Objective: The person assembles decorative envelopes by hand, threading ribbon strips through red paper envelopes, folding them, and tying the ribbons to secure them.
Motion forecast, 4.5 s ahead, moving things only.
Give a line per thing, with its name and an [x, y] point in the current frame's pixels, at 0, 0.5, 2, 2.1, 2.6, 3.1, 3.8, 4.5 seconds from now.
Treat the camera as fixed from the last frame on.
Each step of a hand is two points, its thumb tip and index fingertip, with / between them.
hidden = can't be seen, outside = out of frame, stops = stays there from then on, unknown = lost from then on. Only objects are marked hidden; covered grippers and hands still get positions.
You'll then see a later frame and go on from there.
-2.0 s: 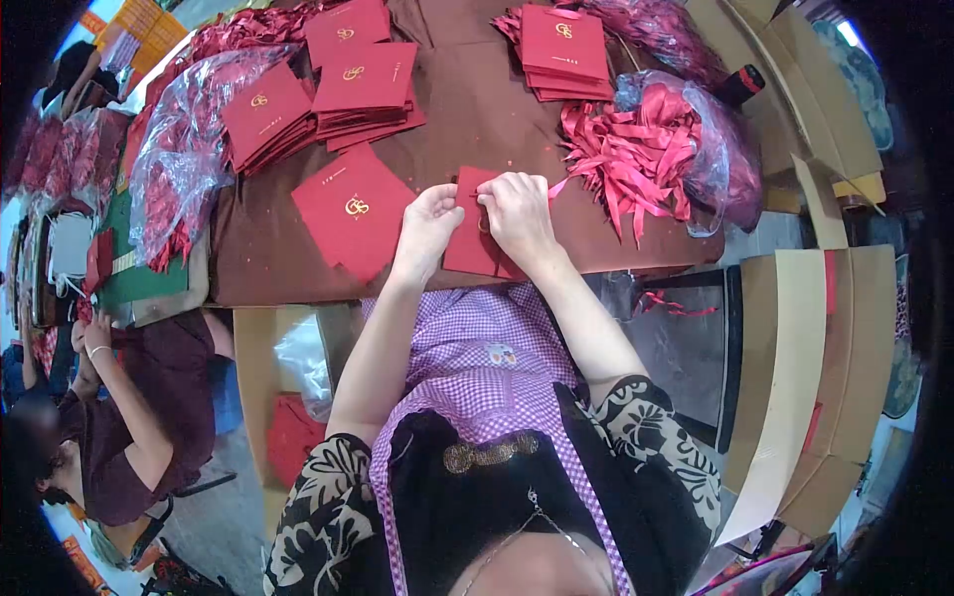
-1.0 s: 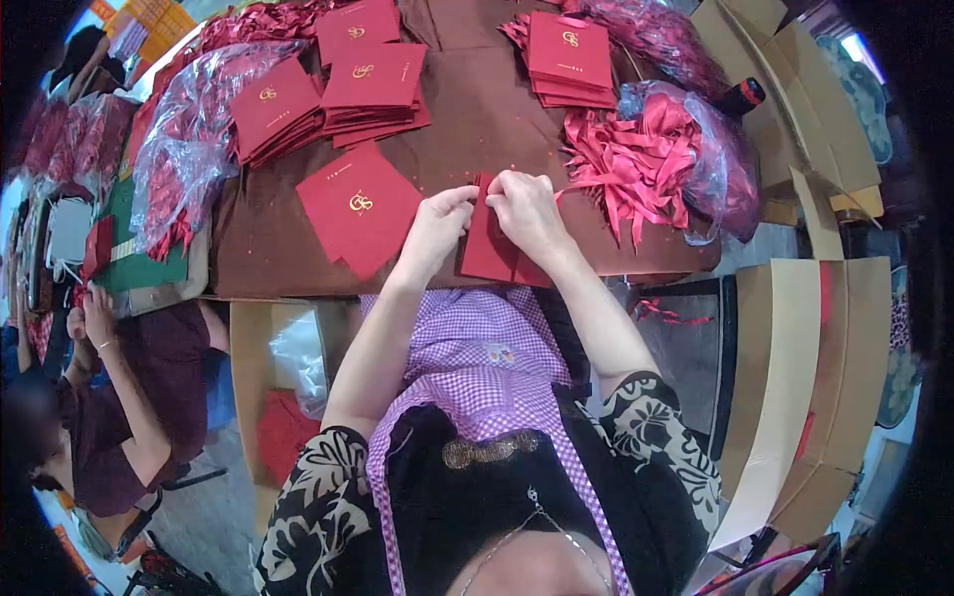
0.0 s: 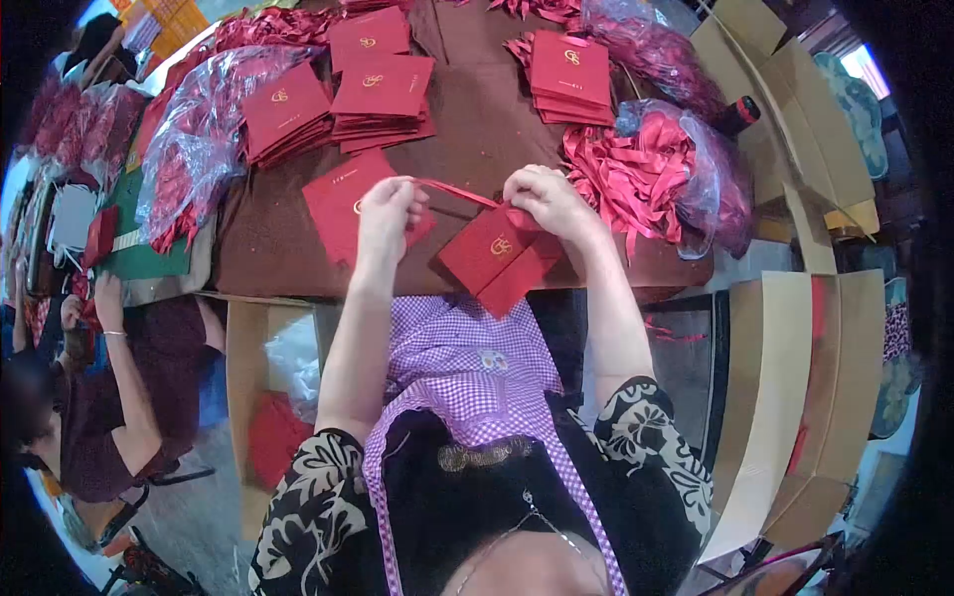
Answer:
red paper gift bag with gold logo: [499, 256] [508, 251] [478, 210] [478, 212] [479, 212] [480, 209] stops
red satin ribbon: [459, 192] [469, 200] [482, 181] [482, 181] [483, 187] [472, 183] stops
left hand: [409, 183]/[416, 180] [466, 238]/[459, 224] [433, 219]/[436, 205] [432, 220]/[436, 207] [432, 220]/[435, 207] [432, 220]/[437, 208] [433, 220]/[437, 208] [441, 222]/[440, 207]
right hand: [516, 198]/[514, 195] [512, 189]/[509, 182] [519, 215]/[511, 205] [520, 219]/[505, 208] [518, 248]/[508, 242] [469, 227]/[470, 221] [457, 214]/[464, 212] [458, 222]/[468, 219]

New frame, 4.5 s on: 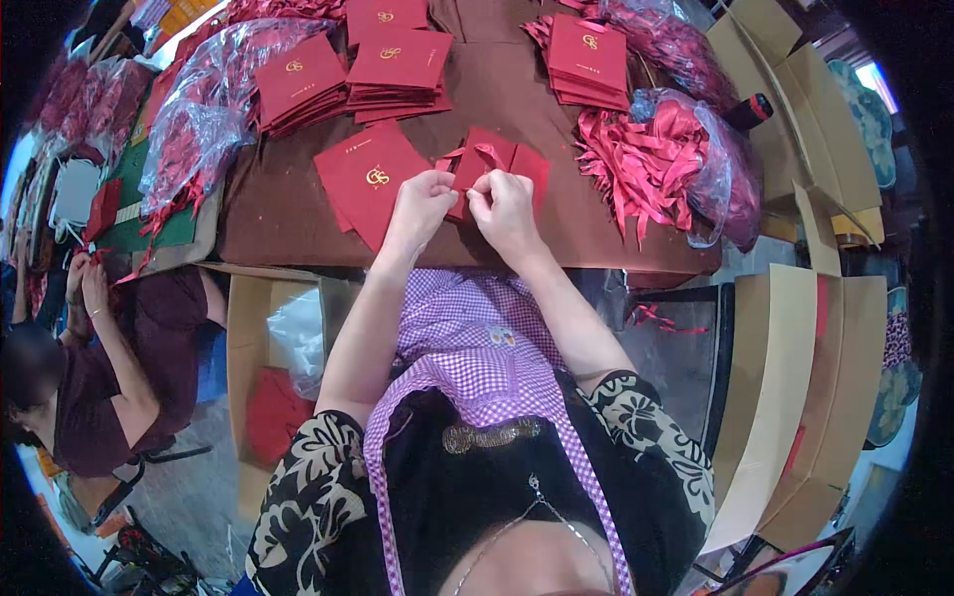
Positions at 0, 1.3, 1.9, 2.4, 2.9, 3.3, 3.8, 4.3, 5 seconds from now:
red paper gift bag with gold logo: [496, 179] [506, 181] [506, 202] [515, 251] [472, 251] [547, 245] [524, 243] [515, 251] [508, 291]
red satin ribbon: [486, 153] [497, 152] [478, 165] [475, 196] [493, 192] [508, 190] [527, 186] [530, 203] [521, 267]
left hand: [455, 195]/[454, 180] [471, 199]/[482, 190] [482, 202]/[479, 203] [427, 171]/[437, 173] [464, 185]/[478, 181] [496, 209]/[478, 159] [503, 203]/[515, 157] [503, 240]/[508, 225] [478, 302]/[489, 282]
right hand: [472, 194]/[482, 191] [495, 200]/[500, 197] [508, 195]/[497, 184] [528, 216]/[529, 215] [513, 203]/[504, 203] [534, 187]/[504, 177] [544, 202]/[533, 191] [552, 213]/[548, 211] [552, 277]/[554, 266]

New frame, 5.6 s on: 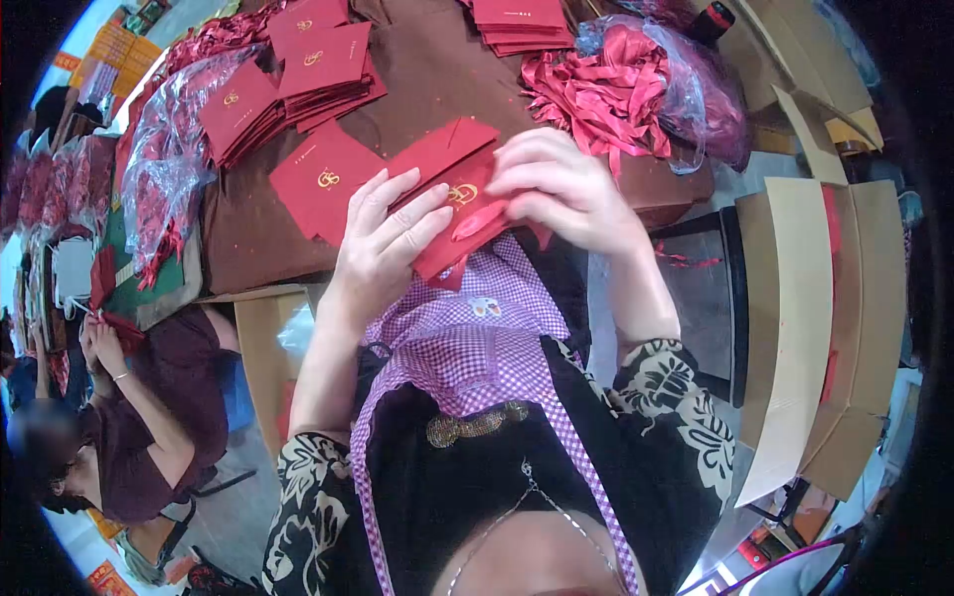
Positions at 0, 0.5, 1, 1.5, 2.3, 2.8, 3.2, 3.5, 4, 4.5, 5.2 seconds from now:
red paper gift bag with gold logo: [450, 197] [450, 197] [448, 188] [463, 207] [476, 192] [469, 205] [465, 196] [460, 202] [459, 206] stops
red satin ribbon: [477, 223] [470, 226] [453, 191] [451, 189] [391, 172] [443, 131] [429, 130] [429, 138] stops
red satin ribbon: hidden hidden hidden hidden hidden hidden hidden [576, 140] [503, 114] [486, 108] [494, 112]
left hand: [423, 235]/[444, 210] [428, 229]/[449, 203] [397, 217]/[419, 186] [392, 210]/[402, 199] [331, 152]/[340, 144] [429, 181]/[417, 170] [423, 183]/[424, 176] [423, 181]/[429, 172] [424, 175]/[423, 169] stops
right hand: [513, 210]/[503, 190] [492, 209]/[498, 205] [507, 182]/[534, 150] [530, 180]/[539, 191] [524, 170]/[513, 148] [508, 190]/[497, 164] [583, 152]/[568, 136] [599, 181]/[584, 169] [491, 167]/[483, 152] [447, 166]/[452, 161] [444, 168]/[452, 165]

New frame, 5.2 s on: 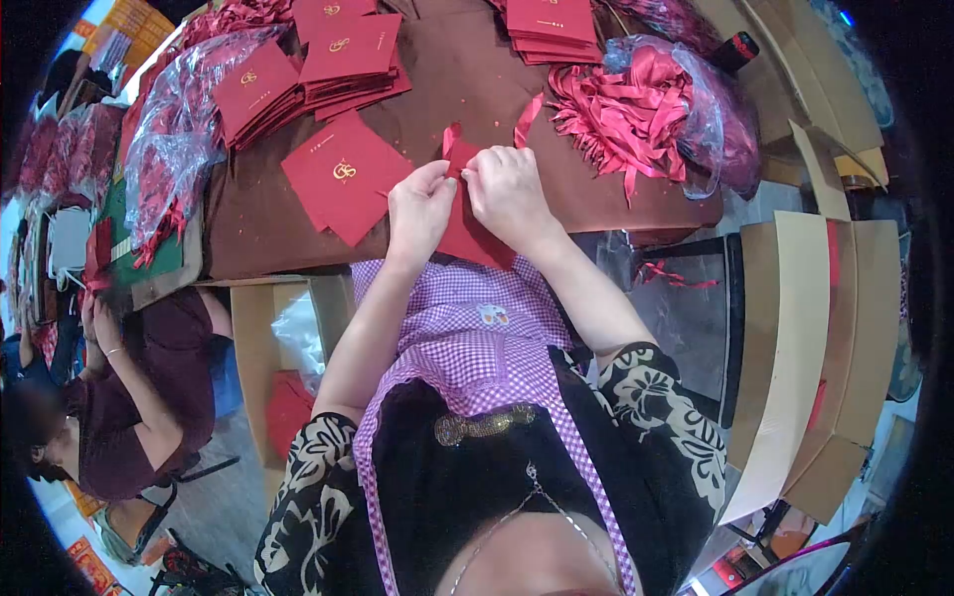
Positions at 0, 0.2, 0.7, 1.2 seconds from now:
red satin ribbon: [525, 122] [536, 131] [555, 138] [558, 144]

